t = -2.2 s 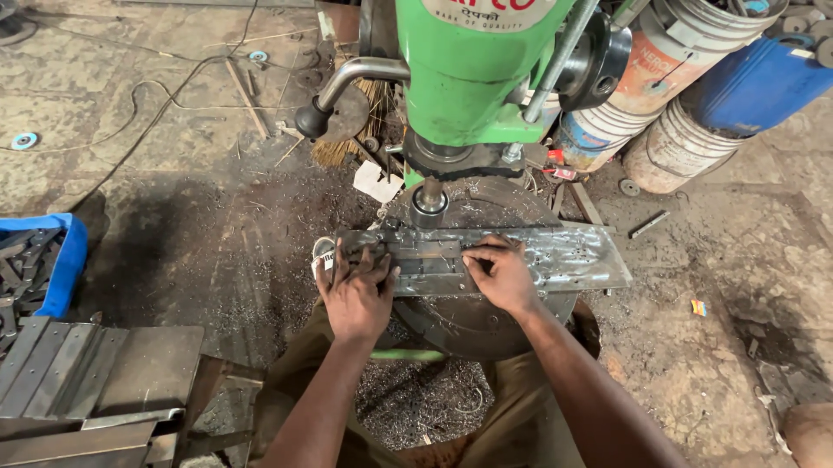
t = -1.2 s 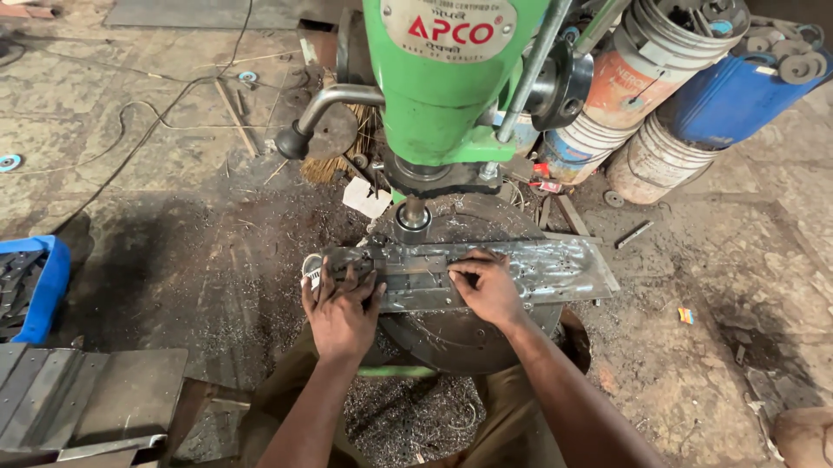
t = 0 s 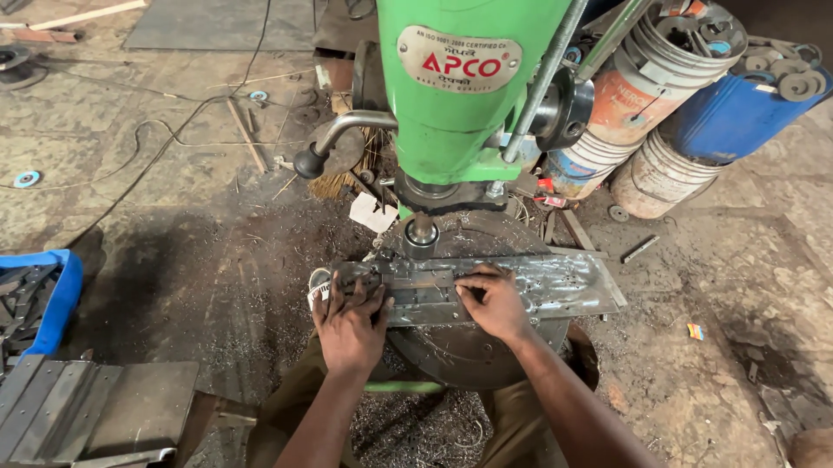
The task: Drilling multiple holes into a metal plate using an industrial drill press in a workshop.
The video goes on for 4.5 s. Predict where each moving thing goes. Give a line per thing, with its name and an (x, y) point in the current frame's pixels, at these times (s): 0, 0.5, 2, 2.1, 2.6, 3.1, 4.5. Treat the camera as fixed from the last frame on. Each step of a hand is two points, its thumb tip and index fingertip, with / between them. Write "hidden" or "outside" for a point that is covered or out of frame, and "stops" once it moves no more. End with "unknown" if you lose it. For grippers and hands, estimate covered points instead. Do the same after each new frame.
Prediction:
left hand: (389, 303)/(384, 290) (391, 304)/(385, 292) (391, 306)/(385, 294) (391, 306)/(384, 296) (400, 317)/(375, 286) (402, 315)/(381, 289) (399, 310)/(391, 292)
right hand: (458, 291)/(457, 285) (461, 293)/(459, 287) (459, 294)/(458, 287) (459, 294)/(457, 287) (465, 294)/(462, 286) (462, 296)/(458, 287) (451, 306)/(454, 284)

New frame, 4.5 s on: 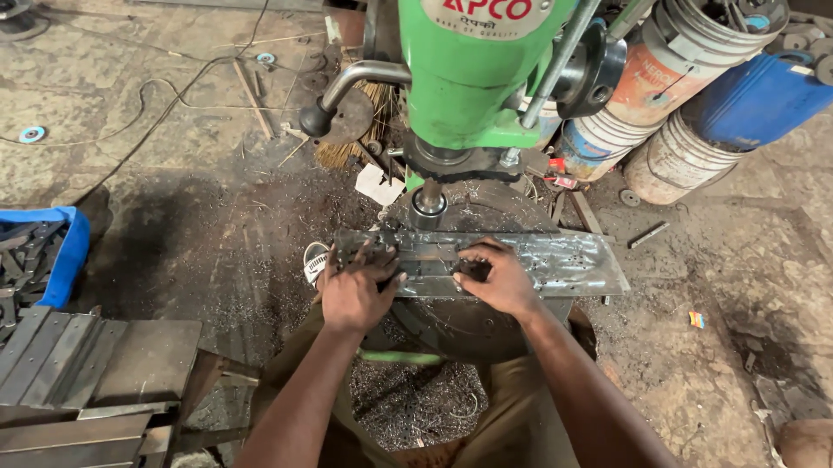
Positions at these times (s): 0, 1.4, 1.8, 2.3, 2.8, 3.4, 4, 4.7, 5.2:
drill press feed handle: (630, 18) (700, 1) (569, 176) (567, 133) (561, 132) (562, 127) (566, 121) hidden hidden
right hand: (455, 277)/(459, 256) outside/(809, 238) (533, 243)/(581, 182) (522, 165)/(522, 159) (518, 158)/(517, 154) (516, 149)/(524, 147) (522, 131)/(525, 138) (547, 119)/(546, 120) (535, 107)/(550, 98)

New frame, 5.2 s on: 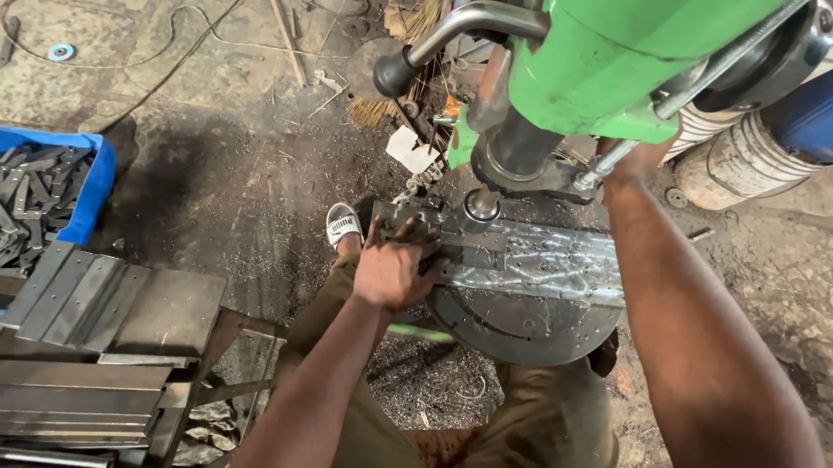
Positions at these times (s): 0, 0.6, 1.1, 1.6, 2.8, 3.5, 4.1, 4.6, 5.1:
small metal strip in a jig: (469, 242) (469, 241) (473, 239) (465, 234) (465, 234) (467, 247) (524, 276) (535, 271) (561, 265)
drill press feed handle: hidden hidden (687, 174) hidden outside outside outside outside hidden
left hand: (443, 265)/(437, 241) (443, 262)/(440, 243) (449, 265)/(440, 244) (411, 372)/(401, 339) outside (307, 465)/(311, 451) (304, 456)/(298, 444) (310, 457)/(302, 436) (324, 451)/(317, 438)
right hand: (634, 89)/(654, 79) (624, 99)/(628, 90) (626, 236)/(679, 186) outside (548, 384)/(550, 357) (498, 298)/(498, 239) (561, 327)/(554, 266) (563, 314)/(561, 261) (558, 297)/(557, 266)

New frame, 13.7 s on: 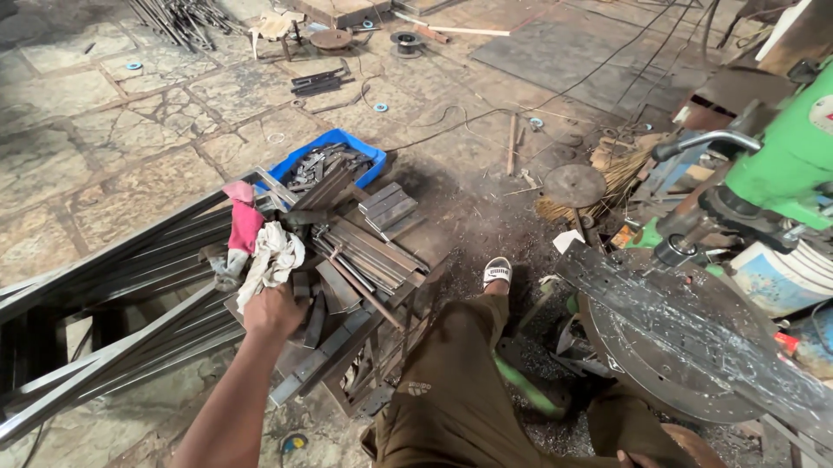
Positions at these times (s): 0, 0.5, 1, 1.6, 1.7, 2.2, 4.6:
flat grey metal strip: hidden hidden (263, 317) (516, 408) (497, 405) (506, 418) (515, 435)
left hand: (310, 302)/(288, 296) (306, 297)/(289, 298) (282, 329)/(285, 329) (478, 407)/(486, 416) (470, 407)/(476, 407) (467, 430)/(471, 417) (502, 438)/(496, 429)

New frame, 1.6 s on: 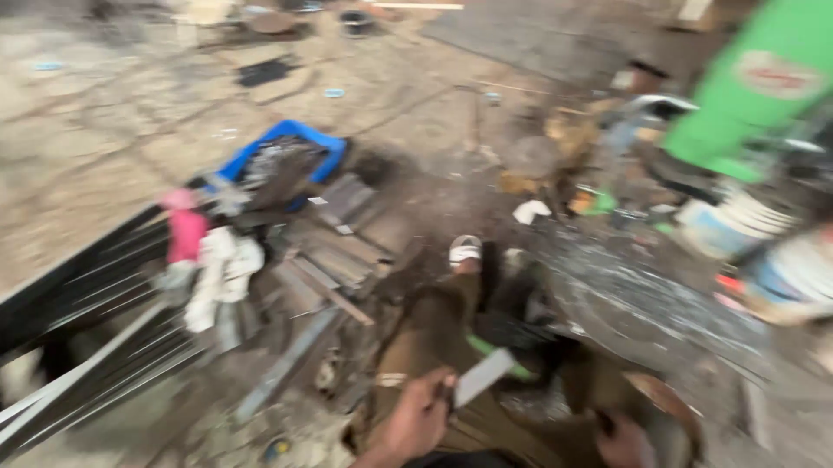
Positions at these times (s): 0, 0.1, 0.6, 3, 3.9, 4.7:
flat grey metal strip: (480, 377) (462, 376) (471, 387) (485, 403) (489, 395) (486, 389)
left hand: (445, 381)/(453, 388) (436, 382)/(442, 382) (435, 404)/(438, 391) (473, 407)/(467, 400) (453, 386)/(455, 392) (448, 393)/(452, 369)
right hand: (594, 418)/(601, 407) (586, 413)/(591, 406) (493, 376)/(486, 386) (495, 385)/(500, 370) (532, 386)/(528, 379) (531, 390)/(525, 380)

